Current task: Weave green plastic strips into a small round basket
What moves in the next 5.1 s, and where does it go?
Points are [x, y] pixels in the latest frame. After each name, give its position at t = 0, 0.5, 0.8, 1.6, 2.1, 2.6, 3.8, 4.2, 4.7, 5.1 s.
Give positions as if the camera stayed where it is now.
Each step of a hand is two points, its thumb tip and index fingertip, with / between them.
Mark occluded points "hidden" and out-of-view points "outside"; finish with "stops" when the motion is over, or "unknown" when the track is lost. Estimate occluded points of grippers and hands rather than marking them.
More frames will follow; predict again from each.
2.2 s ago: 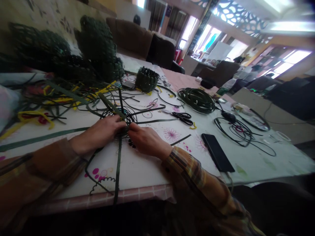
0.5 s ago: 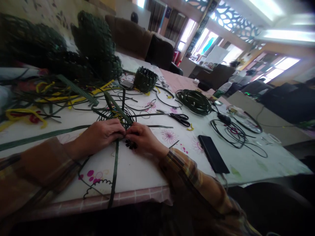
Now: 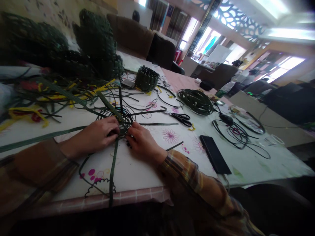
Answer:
left hand: [118, 135]/[118, 137] [118, 134]/[115, 136] [117, 130]/[115, 133] [116, 131]/[114, 134] [118, 132]/[114, 134] [118, 131]/[115, 134] [119, 133]/[116, 135] [116, 130]/[114, 132] [113, 132]/[111, 134] [117, 129]/[114, 132]
right hand: [127, 136]/[130, 140] [129, 132]/[133, 138] stops

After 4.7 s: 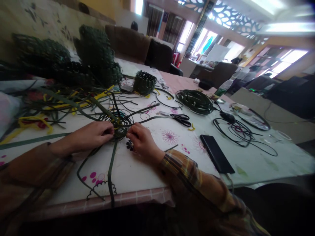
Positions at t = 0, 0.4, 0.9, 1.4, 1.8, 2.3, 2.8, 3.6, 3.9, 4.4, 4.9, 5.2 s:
left hand: [113, 136]/[111, 138] [117, 132]/[114, 135] [115, 133]/[113, 135] [119, 128]/[117, 131] [119, 133]/[115, 135] [116, 135]/[112, 139] [116, 138]/[115, 140] [116, 134]/[118, 137] [114, 137]/[118, 138] [118, 135]/[120, 136] [117, 134]/[120, 137] [118, 139]/[119, 139]
right hand: [127, 134]/[132, 139] [128, 133]/[133, 138] [129, 133]/[133, 138] [127, 135]/[131, 140] [126, 140]/[129, 146] stops

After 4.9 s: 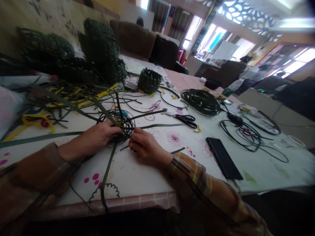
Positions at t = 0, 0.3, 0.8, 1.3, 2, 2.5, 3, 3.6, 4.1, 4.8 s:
left hand: [121, 134]/[124, 137] [122, 140]/[123, 139] [121, 135]/[119, 138] [123, 138]/[125, 142] [124, 136]/[125, 139] [124, 137]/[123, 139] [123, 135]/[124, 138] [122, 136]/[121, 139] [120, 136]/[122, 140] [118, 134]/[115, 141]

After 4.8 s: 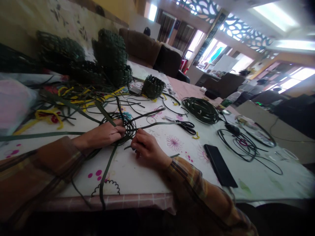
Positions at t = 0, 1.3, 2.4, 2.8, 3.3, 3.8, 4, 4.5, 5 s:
left hand: [122, 134]/[119, 140] [124, 136]/[126, 138] [127, 130]/[125, 131] [127, 130]/[124, 132] [129, 133]/[125, 136] [128, 130]/[124, 133] stops
right hand: [132, 143]/[136, 150] [132, 143]/[136, 149] [132, 141]/[137, 147] [132, 141]/[137, 146] [132, 140]/[137, 146] [133, 140]/[137, 145] [132, 140]/[135, 146] [133, 140]/[125, 137] [131, 139]/[124, 138]

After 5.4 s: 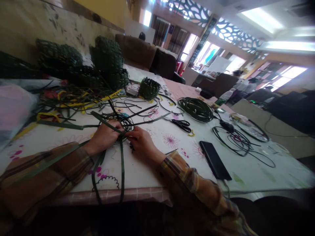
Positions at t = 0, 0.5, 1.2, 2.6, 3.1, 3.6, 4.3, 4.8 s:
partly woven green basket with loose spokes: [118, 126] [118, 126] [118, 125] [118, 125] [124, 119] [146, 104] [151, 103] [161, 100]
left hand: [123, 129]/[121, 133] [123, 131]/[125, 131] [124, 132]/[124, 134] [120, 120]/[121, 121] [90, 120]/[95, 118] [137, 115]/[139, 114] [143, 116]/[142, 118] [131, 114]/[129, 116]
right hand: [127, 137]/[122, 137] [127, 137]/[123, 137] [127, 137]/[122, 136] [125, 141]/[121, 138] [130, 131]/[127, 130] [151, 118]/[150, 117] [158, 116]/[156, 115] [164, 113]/[163, 111]

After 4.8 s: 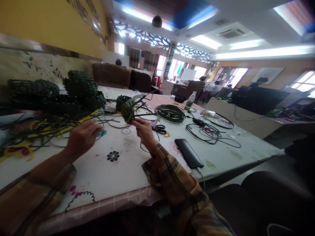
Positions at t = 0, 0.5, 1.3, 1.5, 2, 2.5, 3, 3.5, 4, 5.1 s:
partly woven green basket with loose spokes: [128, 112] [117, 121] [113, 124] [114, 124] [115, 125] [114, 125] [113, 125] [111, 124] [110, 125] [109, 126]
right hand: [131, 122]/[132, 121] [120, 131]/[120, 130] [118, 136]/[115, 135] [118, 136]/[116, 135] [119, 137]/[117, 136] [118, 138]/[116, 137] [117, 138]/[115, 137] [116, 138]/[115, 138] stops

